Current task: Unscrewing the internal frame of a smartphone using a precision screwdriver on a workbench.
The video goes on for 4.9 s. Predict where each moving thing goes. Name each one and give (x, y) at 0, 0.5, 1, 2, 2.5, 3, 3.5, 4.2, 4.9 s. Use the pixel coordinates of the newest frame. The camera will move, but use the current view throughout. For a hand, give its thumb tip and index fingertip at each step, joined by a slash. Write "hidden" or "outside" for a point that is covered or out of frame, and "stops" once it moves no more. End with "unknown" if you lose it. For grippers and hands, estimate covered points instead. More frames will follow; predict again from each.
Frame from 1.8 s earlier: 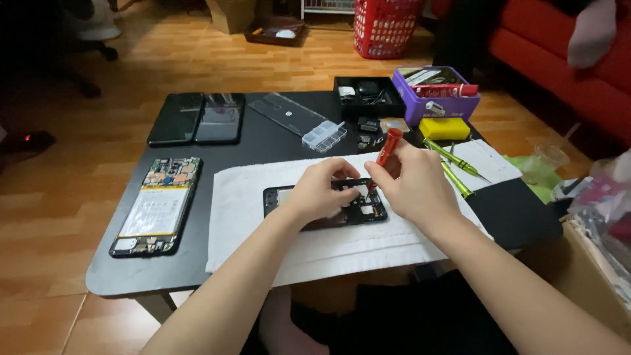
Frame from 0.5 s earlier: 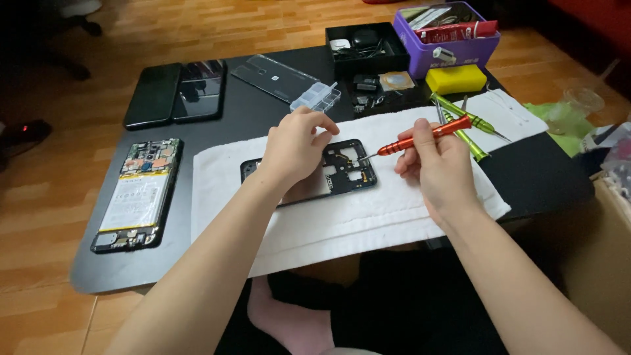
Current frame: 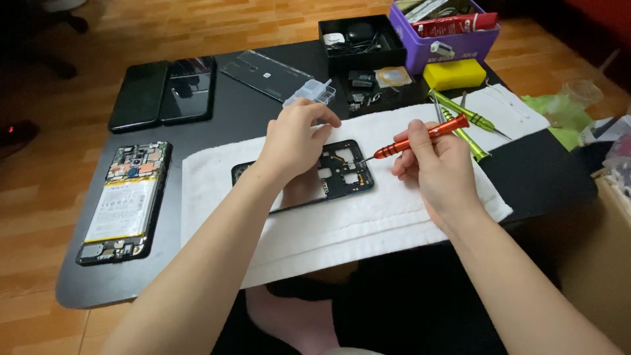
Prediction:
red precision screwdriver: (415, 139) (414, 142) (421, 140) (430, 141) (441, 133) (434, 135) stops
left hand: (326, 129)/(336, 127) (340, 152)/(344, 144) (343, 152)/(344, 142) (376, 87)/(377, 88) (347, 159)/(357, 141) (356, 161)/(362, 152) (357, 161)/(364, 146) (361, 173)/(360, 156) (364, 172)/(356, 160)
right hand: (414, 119)/(397, 140) (413, 121)/(395, 142) (421, 117)/(401, 138) (433, 119)/(408, 137) (449, 114)/(414, 122) (439, 114)/(408, 128) (438, 115)/(408, 130) (434, 115)/(405, 131) (432, 116)/(403, 132)

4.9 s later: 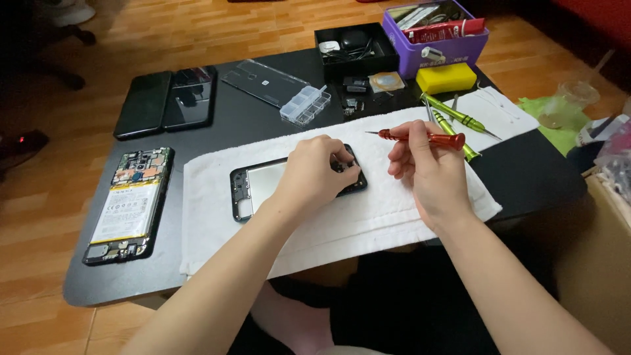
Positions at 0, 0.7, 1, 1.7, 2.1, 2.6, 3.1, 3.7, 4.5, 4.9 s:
left hand: (356, 173)/(349, 162) (356, 171)/(350, 163) (357, 173)/(350, 164) (357, 172)/(347, 161) (316, 311)/(333, 325) (367, 265)/(369, 270) (365, 254)/(368, 259) (343, 296)/(327, 315) (308, 113)/(314, 108) (298, 119)/(302, 108)
right hand: (418, 118)/(393, 134) (410, 126)/(400, 140) (414, 123)/(403, 138) (414, 123)/(403, 137) (417, 123)/(408, 140) (416, 122)/(404, 135) (419, 122)/(407, 134) stops

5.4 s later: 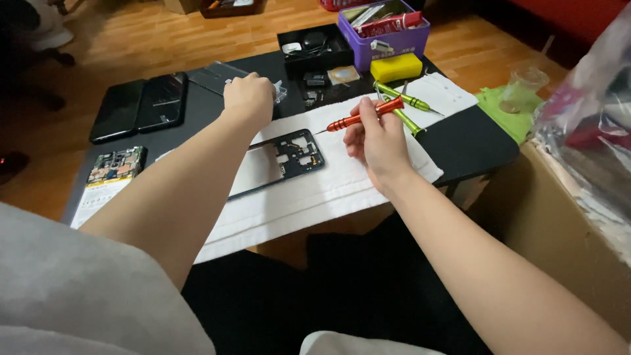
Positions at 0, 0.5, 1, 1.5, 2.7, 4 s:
left hand: (259, 113)/(266, 101) (265, 108)/(267, 101) (273, 109)/(272, 107) (264, 114)/(268, 111) (265, 118)/(263, 104) (268, 111)/(265, 106)

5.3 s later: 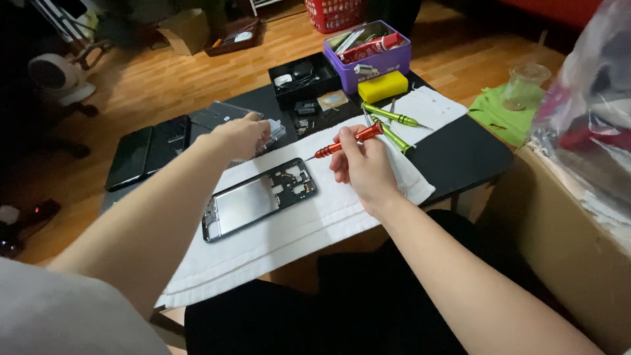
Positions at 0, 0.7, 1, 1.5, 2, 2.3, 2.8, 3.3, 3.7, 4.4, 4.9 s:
red precision screwdriver: (346, 142) (343, 147) (341, 148) (346, 148) (287, 135) (290, 145) (302, 165) (307, 163) (313, 164) (314, 168) (308, 171)
left hand: (259, 148)/(265, 141) (250, 132)/(257, 132) (254, 149)/(260, 149) (256, 163)/(263, 162) (269, 176)/(260, 145) (267, 181)/(260, 140) (271, 179)/(265, 135) (274, 178)/(272, 133) (277, 179)/(273, 132) (286, 165)/(276, 158) (284, 160)/(286, 152)
right hand: (344, 128)/(337, 142) (334, 133)/(334, 143) (335, 131)/(336, 146) (346, 121)/(344, 147) (268, 143)/(281, 159) (276, 162)/(280, 167) (271, 170)/(279, 178) (271, 169)/(282, 172) (274, 165)/(288, 164) (285, 163)/(284, 171) (284, 153)/(285, 168)

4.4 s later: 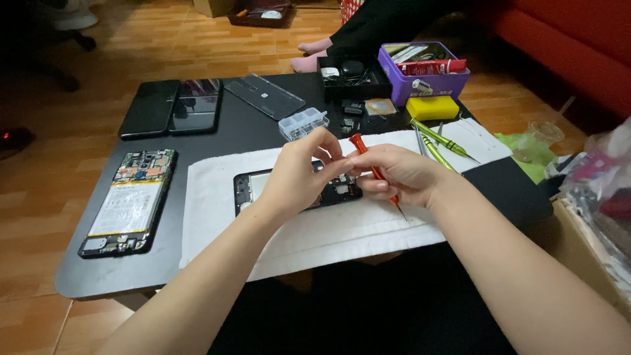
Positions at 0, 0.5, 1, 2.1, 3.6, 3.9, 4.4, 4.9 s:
red precision screwdriver: (378, 175) (370, 176) (373, 175) (410, 128) (392, 119) (382, 118) (373, 117) (366, 121)
left hand: (349, 164)/(340, 155) (348, 159)/(349, 150) (355, 155)/(355, 146) (342, 174)/(344, 168) (349, 165)/(350, 162) (348, 169)/(349, 167) (340, 156)/(348, 165) (330, 160)/(346, 172)
right hand: (347, 162)/(344, 169) (348, 151)/(346, 167) (351, 150)/(352, 157) (371, 122)/(371, 137) (358, 132)/(362, 138) (349, 142)/(360, 141) (351, 137)/(359, 138) (347, 145)/(352, 145)

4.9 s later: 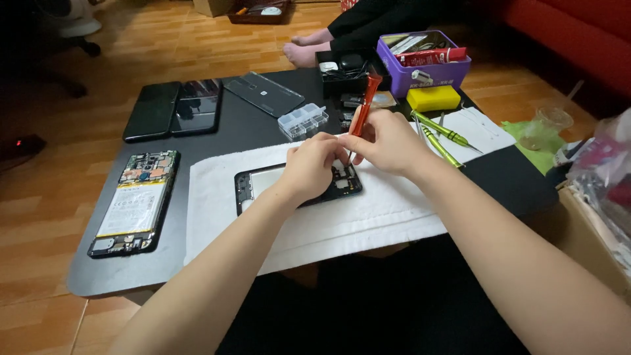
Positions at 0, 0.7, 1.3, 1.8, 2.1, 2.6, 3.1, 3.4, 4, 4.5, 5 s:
red precision screwdriver: (363, 114) (362, 119) (354, 124) (355, 111) (349, 117) (345, 120) (345, 120) (338, 118) stops
left hand: (330, 155)/(346, 166) (330, 159)/(344, 166) (351, 164)/(346, 159) (359, 160)/(353, 162) (355, 162)/(345, 166) (347, 162)/(341, 159) stops
right hand: (344, 139)/(349, 139) (343, 146)/(349, 144) (330, 148)/(348, 144) (369, 121)/(364, 77) (362, 133)/(354, 78) (335, 139)/(340, 82) (357, 307)/(369, 293) (358, 284)/(375, 274) (367, 268)/(394, 259) (354, 269)/(370, 259) (356, 293)/(385, 278)

